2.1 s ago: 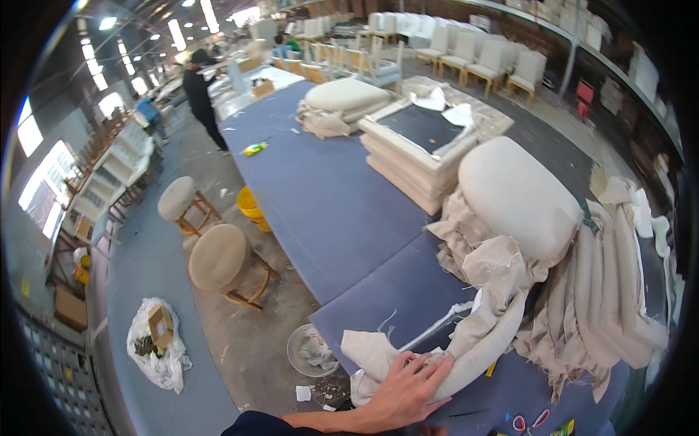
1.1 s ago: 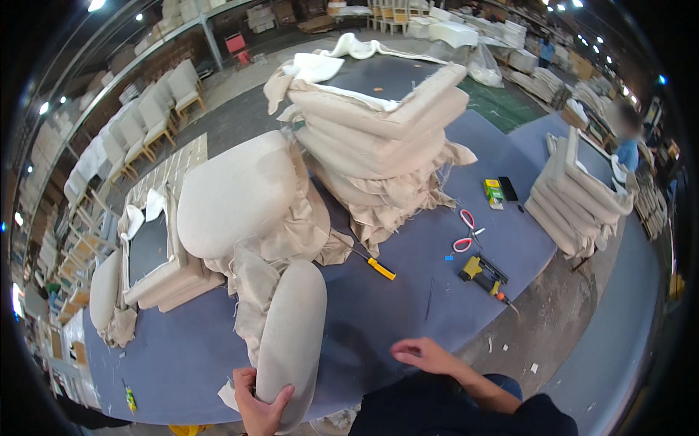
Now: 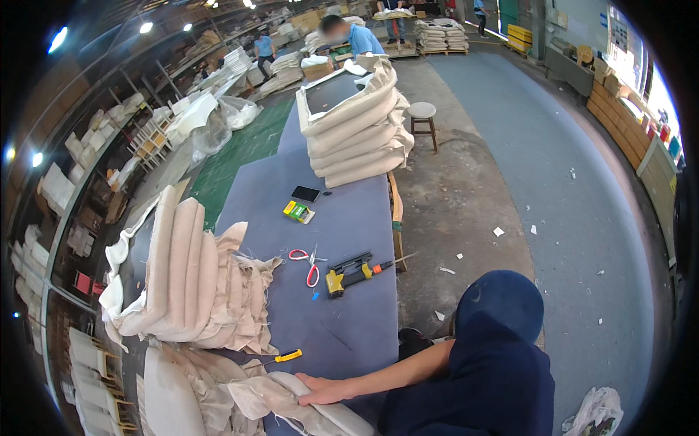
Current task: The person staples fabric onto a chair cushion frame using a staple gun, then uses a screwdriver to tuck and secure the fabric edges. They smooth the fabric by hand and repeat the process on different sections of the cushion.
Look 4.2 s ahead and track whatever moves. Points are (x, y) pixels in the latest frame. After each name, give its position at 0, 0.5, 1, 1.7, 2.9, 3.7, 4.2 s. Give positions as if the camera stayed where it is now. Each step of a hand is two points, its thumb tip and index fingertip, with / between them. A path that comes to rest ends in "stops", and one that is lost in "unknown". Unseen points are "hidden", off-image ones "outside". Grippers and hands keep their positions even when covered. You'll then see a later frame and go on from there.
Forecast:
beige upholstered seat cushion: (309, 407) (322, 400) (293, 404) (311, 385) (296, 415) outside (287, 434)
left hand: (245, 430)/(223, 429) (245, 427)/(221, 427) (238, 429)/(215, 432) outside outside outside outside
right hand: (298, 402)/(297, 375) (337, 379)/(352, 373) (355, 383)/(372, 393) (352, 342)/(352, 345) (294, 337)/(291, 347) (317, 430)/(280, 418) (298, 382)/(280, 372)

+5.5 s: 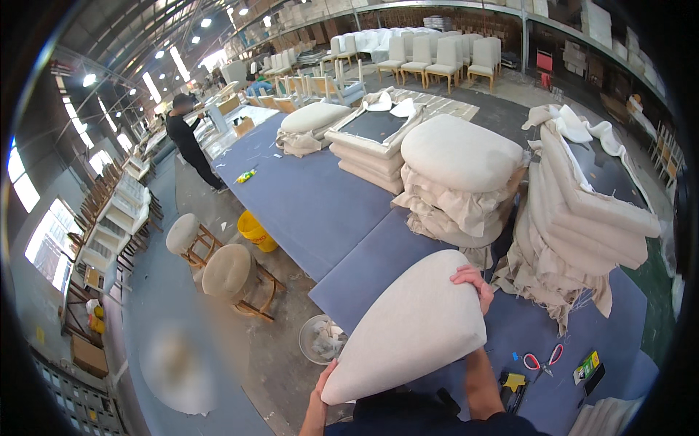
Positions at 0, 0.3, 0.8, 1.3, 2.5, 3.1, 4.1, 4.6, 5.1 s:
beige upholstered seat cushion: (410, 325) (431, 290) (544, 113) (621, 186) (615, 153) (599, 161) stops
beige upholstered seat cushion: (461, 155) (461, 155) (461, 155) (461, 155) (461, 155) (461, 155) (461, 155) (456, 157) (384, 164)
left hand: (332, 359)/(349, 361) (341, 349)/(358, 345) (354, 190)/(379, 167) (531, 174)/(513, 127) (637, 186)/(655, 193) (390, 352)/(395, 344) (411, 363)/(394, 321) (413, 365)/(399, 323) (417, 356)/(402, 317)
right hand: (485, 285)/(455, 282) (529, 272)/(487, 263) (546, 263)/(598, 208) (594, 291)/(588, 288) (535, 423)/(535, 426) (535, 425)/(540, 428) (470, 274)/(478, 263) (488, 207)/(483, 213) (424, 169)/(441, 176)

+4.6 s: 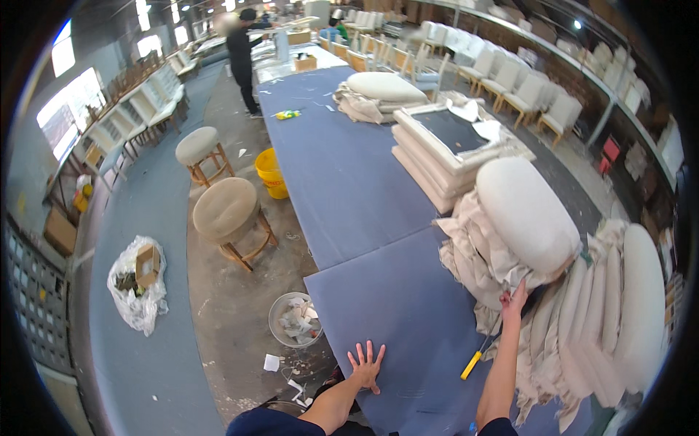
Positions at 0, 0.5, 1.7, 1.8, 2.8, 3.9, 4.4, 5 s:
beige upholstered seat cushion: (526, 216) (480, 203) (497, 328) (496, 329) (396, 370) (425, 341) (431, 330) hidden
left hand: (377, 392)/(383, 346) (385, 385)/(389, 343) (441, 363)/(440, 304) (439, 364)/(438, 306) (340, 372)/(335, 342) (370, 364)/(362, 314) (390, 351)/(382, 298) unknown
right hand: (524, 277)/(515, 279) (517, 232)/(525, 247) (506, 336)/(512, 322) (506, 337)/(511, 323) (499, 405)/(523, 374) (388, 391)/(410, 381) (387, 392)/(409, 383) (361, 400)/(376, 398)

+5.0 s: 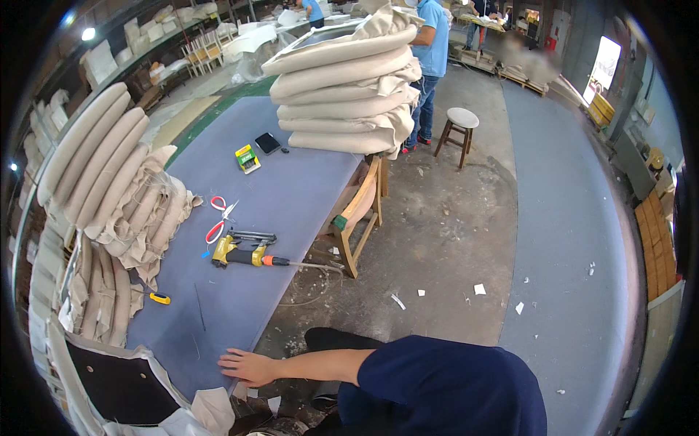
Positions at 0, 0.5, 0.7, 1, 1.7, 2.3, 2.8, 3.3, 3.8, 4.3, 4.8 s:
beige upholstered seat cushion: hidden hidden hidden (99, 369) (105, 402) (115, 432) outside outside outside outside outside
right hand: (242, 383)/(226, 372) (213, 352)/(196, 343) (216, 348)/(201, 336) (219, 348)/(205, 338) (222, 350)/(208, 340) (222, 335)/(206, 330) (123, 373)/(123, 377) (167, 419)/(173, 423) (193, 435)/(202, 434) (199, 421)/(201, 421) (193, 420)/(206, 428)

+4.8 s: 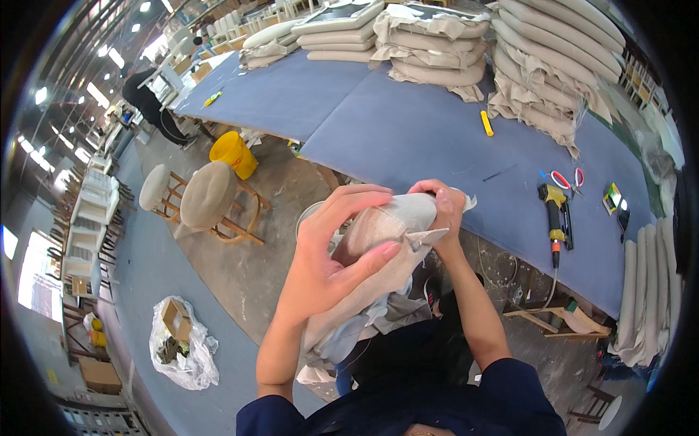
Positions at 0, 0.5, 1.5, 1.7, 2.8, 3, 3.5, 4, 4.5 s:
beige upholstered seat cushion: (371, 262) (391, 250) (423, 204) (404, 203) (358, 250) (352, 259) (355, 254) (355, 249) hidden
yellow-handled screwdriver: (483, 113) (483, 113) (483, 113) (482, 116) (508, 204) (474, 255) (448, 282) (446, 280) (448, 276)
left hand: (394, 254)/(385, 201) (382, 249)/(400, 234) (400, 264)/(373, 270) (403, 253)/(376, 254) (376, 216)/(379, 185) (371, 230)/(374, 193) (369, 235)/(373, 195) (365, 226)/(372, 187) unknown
right hand: (439, 188)/(415, 195) (454, 206)/(449, 197) (471, 142)/(480, 131) (477, 139)/(479, 131) (481, 222)/(480, 218) (464, 283)/(469, 259) (471, 323)/(478, 291) (469, 327)/(479, 299) (473, 319)/(484, 295)

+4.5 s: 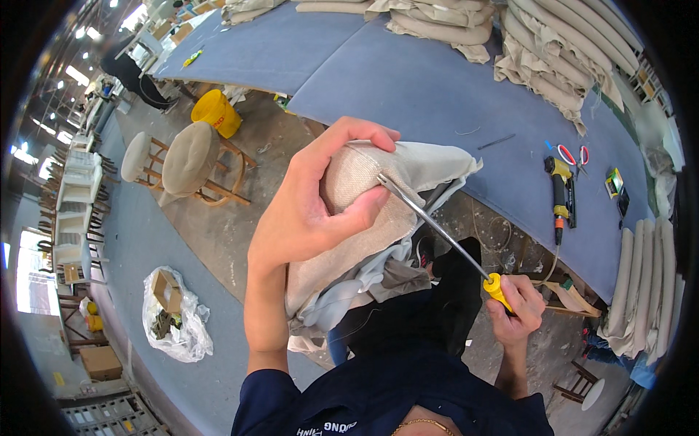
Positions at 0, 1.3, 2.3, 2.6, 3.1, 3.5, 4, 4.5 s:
beige upholstered seat cushion: hidden (408, 217) (370, 224) (374, 223) (380, 219) (384, 219) (362, 232) (342, 248)
yellow-handled screwdriver: (463, 253) (457, 242) (411, 223) (400, 222) (405, 230) (402, 237) (415, 250) (440, 245)
right hand: (484, 301)/(499, 276) (435, 257)/(436, 231) (409, 240)/(416, 240) (401, 246)/(401, 251) (406, 257)/(406, 268) (397, 266)/(400, 272) (427, 258)/(400, 262) (455, 260)/(452, 249)

